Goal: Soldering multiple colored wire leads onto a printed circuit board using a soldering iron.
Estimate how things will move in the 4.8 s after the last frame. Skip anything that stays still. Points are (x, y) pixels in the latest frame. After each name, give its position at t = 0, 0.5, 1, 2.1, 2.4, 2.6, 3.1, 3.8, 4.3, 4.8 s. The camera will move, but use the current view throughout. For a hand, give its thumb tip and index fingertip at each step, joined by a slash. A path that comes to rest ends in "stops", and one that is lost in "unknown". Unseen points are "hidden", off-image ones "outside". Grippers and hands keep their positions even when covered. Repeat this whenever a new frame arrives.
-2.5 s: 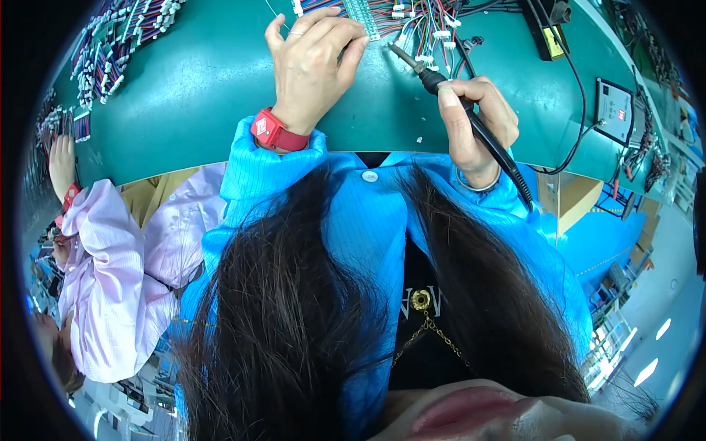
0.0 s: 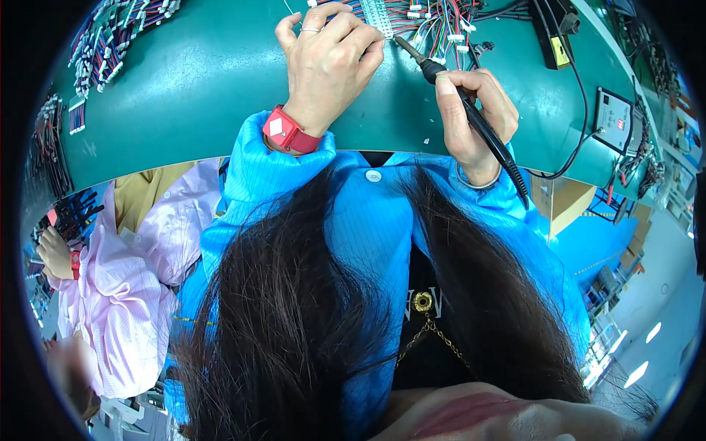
black soldering iron: (445, 80) (444, 81) (443, 82) (446, 83) (445, 80) (445, 79) (456, 84) (612, 90) (436, 13) (451, 18)
green circuit board with colored wire leads: (377, 15) (377, 15) (377, 15) (377, 15) (377, 15) (377, 15) (377, 15) (377, 15) (370, 2) (370, 0)
thin silver solder wire: (289, 8) (287, 11) (287, 12) (290, 14) (288, 13) (287, 12) (285, 10) (213, 28) stops
left hand: (383, 39)/(379, 39) (382, 39)/(380, 37) (390, 32)/(388, 30) (383, 40)/(382, 41) (381, 39)/(378, 41) (380, 39)/(377, 40) (377, 32)/(373, 29) (343, 52)/(343, 10) (368, 47)/outside (369, 35)/outside

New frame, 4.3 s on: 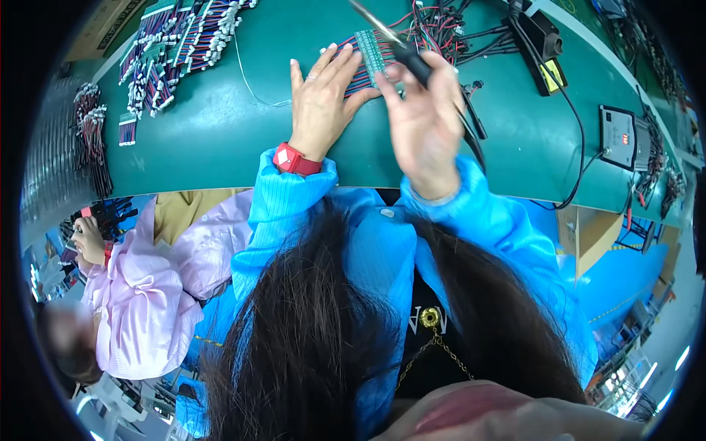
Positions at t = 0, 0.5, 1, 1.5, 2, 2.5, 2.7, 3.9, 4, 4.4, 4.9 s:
black soldering iron: (417, 64) (438, 64) (439, 89) (441, 95) (428, 120) (428, 113) (427, 112) (596, 115) (608, 112) (578, 60) (571, 59)
green circuit board with colored wire leads: (372, 57) (371, 56) (373, 48) (373, 49) (374, 52) (374, 52) (374, 52) (374, 52) (374, 52) (365, 58) (383, 75)
left hand: (377, 97)/(364, 55) (376, 87)/(352, 49) (373, 81)/(357, 42) (373, 84)/(357, 43) unknown
right hand: (452, 75)/(430, 56) (471, 69)/(446, 55) (450, 86)/(441, 77) (454, 97)/(443, 92) (423, 125)/(423, 123) (425, 118)/(423, 116) (423, 118)/(423, 116) (598, 113)/(596, 109) (610, 107)/(607, 102) (574, 54)/(569, 52) (514, 86)/(520, 51)

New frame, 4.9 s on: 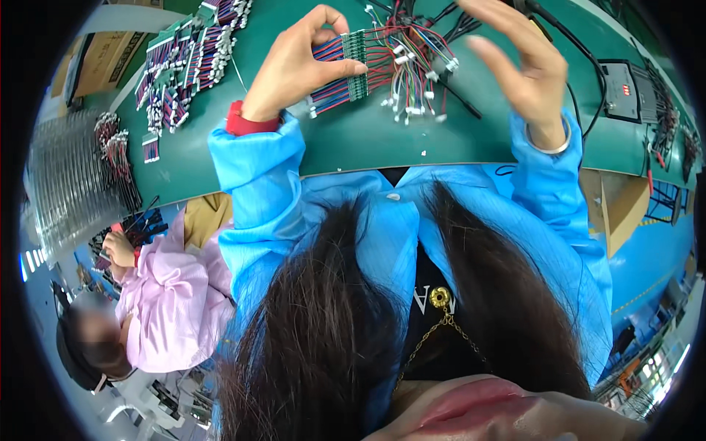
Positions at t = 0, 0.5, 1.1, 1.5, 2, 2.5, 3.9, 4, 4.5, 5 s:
green circuit board with colored wire leads: (355, 64) (358, 11) (352, 28) (351, 31) (352, 33) (352, 33) (359, 44) (363, 59) (360, 89) (349, 79)
left hand: (363, 66)/(350, 33) (220, 41)/(283, 18) (309, 35)/(321, 43) (309, 40)/(321, 46) (313, 42)/(324, 49) (312, 41)/(324, 50) (332, 65)/(325, 65) (331, 77)/(323, 74) (322, 105)/(320, 109) (348, 103)/(318, 78)
right hand: (474, 45)/(467, 10) (386, 3)/(382, 24) (388, 23)/(374, 31) (388, 28)/(370, 31) (390, 29)/(372, 32) (392, 29)/(373, 31) (385, 45)/(384, 30) (387, 49)/(387, 35) (385, 60)/(392, 63) (383, 59)/(390, 61)

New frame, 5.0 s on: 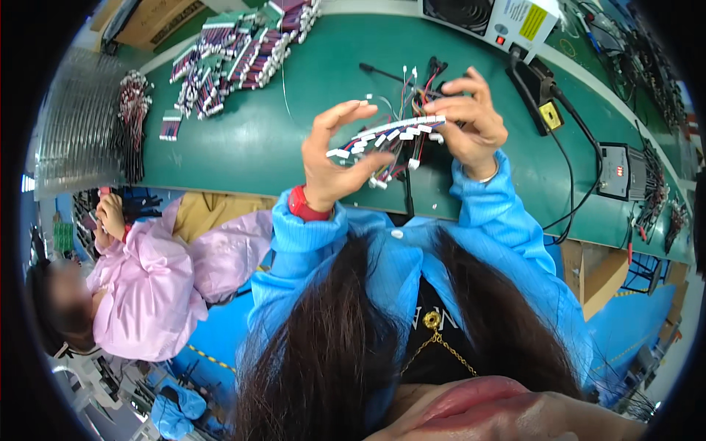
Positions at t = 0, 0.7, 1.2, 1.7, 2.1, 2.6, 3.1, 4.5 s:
green circuit board with colored wire leads: (397, 126) outside outside hidden hidden hidden hidden hidden
thin silver solder wire: (286, 97) (286, 97) (286, 97) (286, 97) (286, 97) (286, 97) hidden (317, 74)
left hand: (389, 146)/(372, 117) outside unknown
right hand: (427, 116)/(434, 120) (480, 88)/(477, 58) (461, 100)/(459, 83) (464, 97)/(459, 85) (458, 89)/(453, 79) (460, 94)/(454, 86) (457, 88)/(452, 81) (333, 12)/outside

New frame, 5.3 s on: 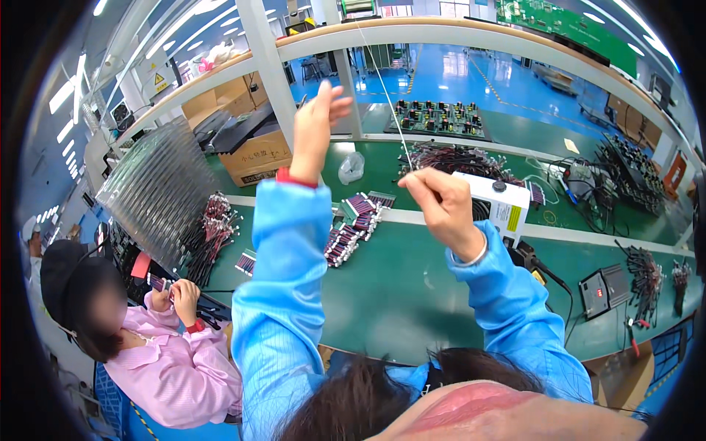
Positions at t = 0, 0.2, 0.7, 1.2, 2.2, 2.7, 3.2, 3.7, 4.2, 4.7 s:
green circuit board with colored wire leads: (160, 283) (160, 283) (160, 283) (160, 283) (160, 283) (160, 283) (160, 283) (160, 283) (334, 290) (225, 221)
thin silver solder wire: (399, 132) (395, 150) (375, 222) (464, 285) (428, 316) (385, 323) (330, 327) stops
left hand: (327, 92)/(344, 97) (359, 38)/(381, 60) (349, 99)/(362, 102) (436, 316)/(433, 314) (417, 322)/(412, 319) (383, 314)/(377, 313) (372, 347)/(365, 347) (355, 338)/(345, 321) (335, 310)/(331, 294) (238, 221)/(235, 211)
right hand: (409, 184)/(404, 187) (407, 213)/(403, 215) (431, 338)/(427, 340) (440, 326)/(436, 337) (423, 334)/(426, 340) (442, 322)/(446, 326) (408, 311)/(409, 307) (369, 290)/(365, 281) (344, 283)/(340, 277) (352, 257)/(345, 245)

